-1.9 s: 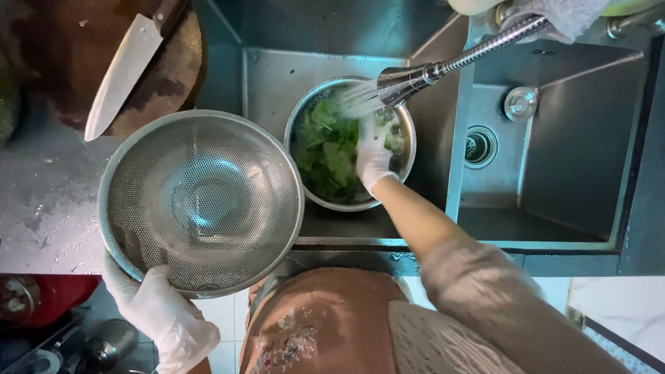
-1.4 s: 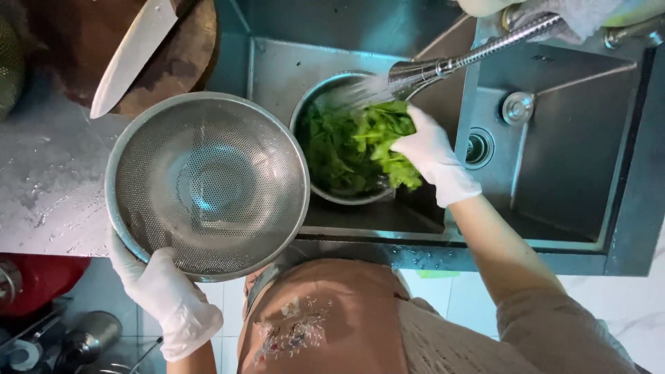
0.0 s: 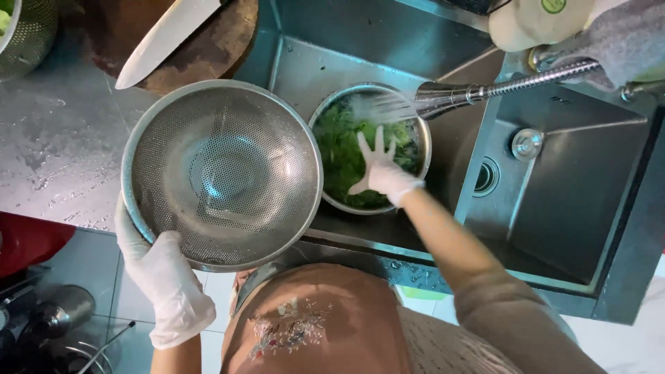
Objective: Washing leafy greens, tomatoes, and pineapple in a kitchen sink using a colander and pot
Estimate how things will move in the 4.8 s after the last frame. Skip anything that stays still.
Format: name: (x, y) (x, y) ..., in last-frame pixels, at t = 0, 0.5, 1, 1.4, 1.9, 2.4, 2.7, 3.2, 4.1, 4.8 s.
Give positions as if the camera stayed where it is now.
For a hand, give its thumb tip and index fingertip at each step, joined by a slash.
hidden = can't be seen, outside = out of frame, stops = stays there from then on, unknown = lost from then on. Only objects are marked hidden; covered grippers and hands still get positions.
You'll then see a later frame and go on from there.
dark leafy greens: (355, 149) (362, 164) (349, 159) (353, 154) (367, 159) (367, 159) (367, 159) (367, 159) (370, 159) (221, 176)
flexible chrome faucet sprayer: (473, 93) (473, 93) (473, 93) (473, 93) (471, 96) (476, 112) stops
left hand: (180, 244)/(128, 189) (176, 244)/(124, 188) (178, 242)/(126, 186) (178, 242)/(128, 186) (179, 242)/(129, 187) (174, 239)/(126, 188) (176, 242)/(128, 186) (179, 241)/(130, 187) (169, 239)/(111, 193) (166, 239)/(109, 200)
right hand: (349, 195)/(360, 132) (385, 166)/(390, 144) (347, 170)/(348, 122) (342, 164)/(351, 137) (432, 119)/(407, 102) (479, 111)/(472, 98) (552, 79)/(541, 63) (448, 123)/(443, 116) (393, 167)/(406, 150) (267, 209)/(255, 174)

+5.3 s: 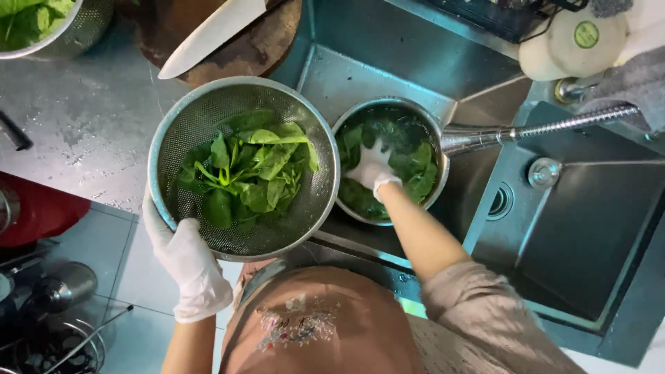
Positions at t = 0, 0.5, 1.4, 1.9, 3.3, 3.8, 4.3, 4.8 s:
dark leafy greens: (249, 171) (250, 170) (257, 164) (254, 162) (255, 160) (255, 157) (255, 160) (244, 164)
right hand: (342, 177)/(357, 145) (404, 163)/(413, 139) (366, 146)/(366, 129) (363, 170)/(380, 161) (397, 131)/(411, 124) (332, 182)/(350, 158) (373, 185)/(383, 153) (257, 207)/(250, 179)

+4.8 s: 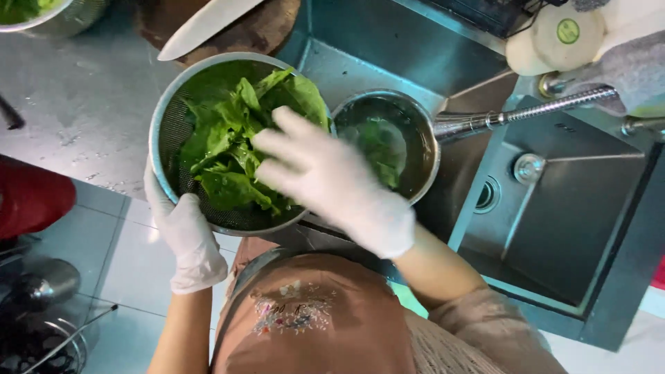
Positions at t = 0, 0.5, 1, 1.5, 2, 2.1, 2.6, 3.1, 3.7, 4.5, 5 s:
fine mesh steel colander: (242, 143) (246, 141) (243, 139) (244, 141) (245, 139) (244, 140) (249, 140) (253, 143) (257, 137) (428, 198) (472, 222)
dark leafy greens: (247, 140) (260, 141) (256, 138) (246, 140) (249, 140) (246, 140) (257, 141) (260, 142) (264, 137) (427, 193) (470, 219)
left hand: (196, 200)/(155, 154) (199, 200)/(150, 151) (197, 200)/(148, 154) (199, 198)/(156, 156) (199, 196)/(151, 154) (198, 196)/(152, 155) (204, 193)/(155, 148) (210, 190)/(171, 143) (211, 200)/(198, 169) (378, 229)/(375, 218) (449, 263)/(447, 251)
right hand: (266, 171)/(258, 146) (356, 159)/(368, 142) (345, 179)/(354, 168) (252, 175)/(245, 122) (236, 162)/(258, 103) (266, 147)/(277, 106) (400, 159)/(396, 159) (392, 78)/(387, 78) (374, 151)/(369, 133) (477, 290)/(483, 270) outside

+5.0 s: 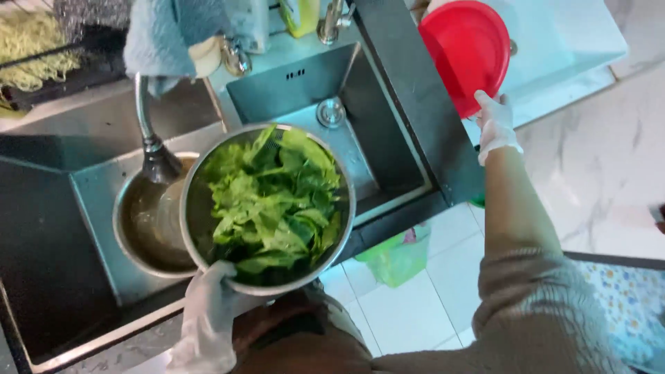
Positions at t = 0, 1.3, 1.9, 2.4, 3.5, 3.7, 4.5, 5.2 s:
fine mesh steel colander: (267, 209) (467, 139) (458, 148) stops
dark leafy greens: (272, 205) (467, 140) (456, 148) stops
red plastic basin: (468, 54) (456, 147) stops
red tomato: hidden hidden hidden hidden outside outside outside (16, 343)
left hand: (231, 270)/(232, 259) (426, 138)/(410, 128) (323, 189)/(323, 186) outside outside outside outside outside
right hand: (478, 92)/(487, 92) (519, 179)/(507, 172) (442, 234)/(434, 242) (190, 183)/(202, 174) outside outside (22, 278)/(39, 262) (36, 261)/(52, 253)

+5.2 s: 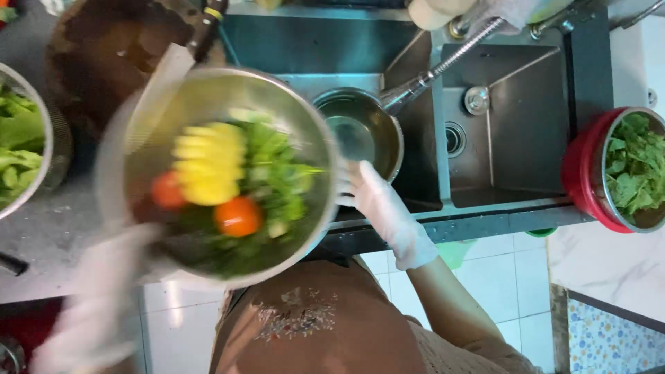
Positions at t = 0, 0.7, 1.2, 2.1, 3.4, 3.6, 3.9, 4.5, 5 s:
perforated steel colander: (220, 177) (351, 142) (349, 143) (345, 141) (345, 141) (345, 141) (345, 141) (343, 146) (357, 137)
red tomato: (169, 191) (322, 142) (319, 140) (319, 140) (319, 140) (319, 140) (319, 140) (317, 142) (338, 135)
red tomato: (238, 217) (353, 168) (347, 170) (347, 170) (347, 170) (347, 170) (347, 170) (347, 170) (359, 165)
peeled pineapple piece: (210, 163) (350, 133) (340, 133) stops
bunch of green herbs: (272, 179) (347, 169) (358, 164) (358, 164) (358, 164) (358, 164) (358, 164) (366, 142) (350, 151)
left hand: (205, 213)/(191, 199) (309, 160)/(301, 169) (290, 173)/(285, 175) (268, 194)/(268, 189) (274, 197)/(271, 192) (279, 196)/(277, 191) (274, 195)/(271, 191) (287, 192)/(282, 189) (293, 191)/(287, 185)
right hand: (357, 160)/(331, 155) (353, 159)/(361, 132) (298, 180)/(307, 166) (315, 150)/(317, 150) (307, 102)/(308, 99) (291, 96)/(294, 93) (299, 78)/(285, 87) (302, 167)/(307, 171) (413, 123)/(397, 129)

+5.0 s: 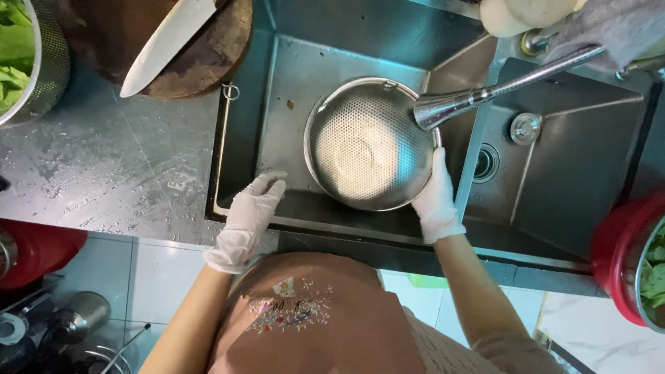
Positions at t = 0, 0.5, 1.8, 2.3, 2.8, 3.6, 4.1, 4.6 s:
perforated steel colander: (372, 144) (278, 158) (347, 48) (359, 55) (353, 58) (336, 141) (302, 133) (147, 124)
red tomato: (352, 135) (386, 137) stops
red tomato: (368, 173) (386, 174) stops
bunch of green herbs: (362, 154) (340, 157) stops
left hand: (286, 185)/(283, 176) (256, 171)/(205, 147) (257, 176)/(256, 154) (253, 187)/(255, 164) (261, 174)/(222, 149) (287, 204)/(275, 179) (265, 202)/(254, 175) (170, 224)/(155, 213)
right hand: (438, 148)/(420, 148) (266, 224)/(280, 221) (383, 95)/(358, 103) (407, 86)/(377, 76) (417, 110)/(444, 43) (278, 93)/(290, 86) (312, 105)/(317, 105) (338, 175)/(346, 128)

